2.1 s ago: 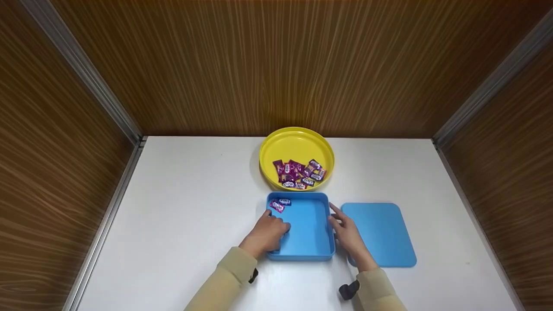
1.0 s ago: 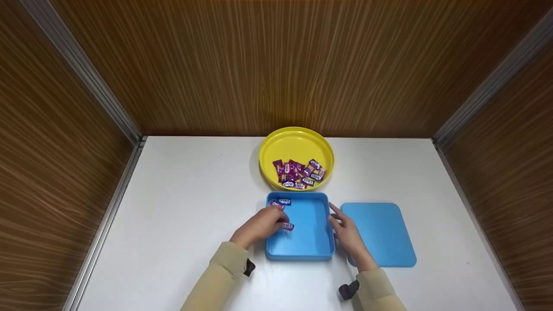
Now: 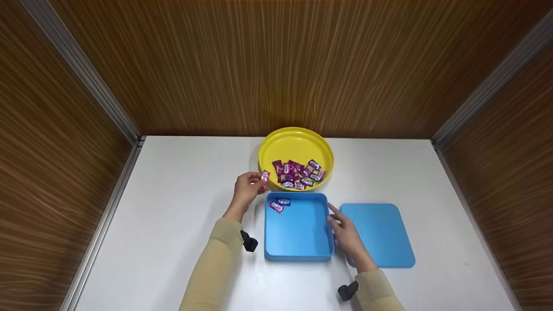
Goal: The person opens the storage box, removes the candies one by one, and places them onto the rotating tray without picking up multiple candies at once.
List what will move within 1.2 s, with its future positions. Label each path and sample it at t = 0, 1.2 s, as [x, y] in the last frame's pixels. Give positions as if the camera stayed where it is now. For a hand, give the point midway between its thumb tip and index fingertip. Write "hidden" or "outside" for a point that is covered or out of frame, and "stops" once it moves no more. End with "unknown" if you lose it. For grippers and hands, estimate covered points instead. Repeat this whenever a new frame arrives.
left hand: [269, 176] [287, 181]

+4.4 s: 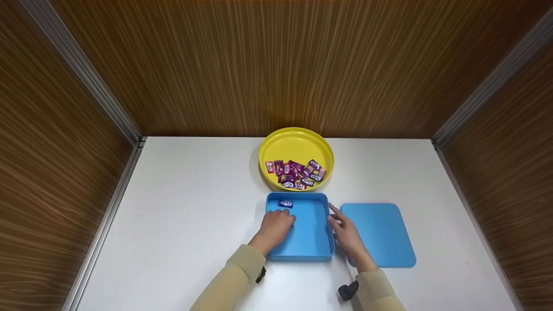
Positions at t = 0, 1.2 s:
left hand: [295, 220] [282, 186]

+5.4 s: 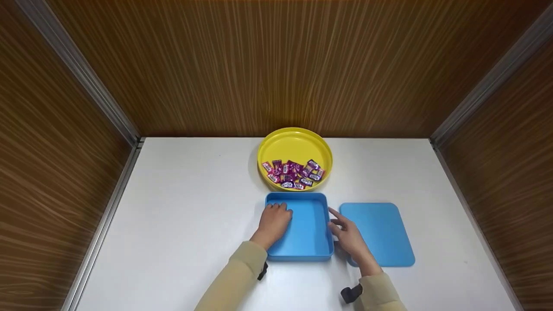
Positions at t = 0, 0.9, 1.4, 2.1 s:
dark blue wrapped candy: hidden [291, 211] [290, 210] [277, 196]
left hand: [292, 213] [295, 211] [296, 209] [284, 193]

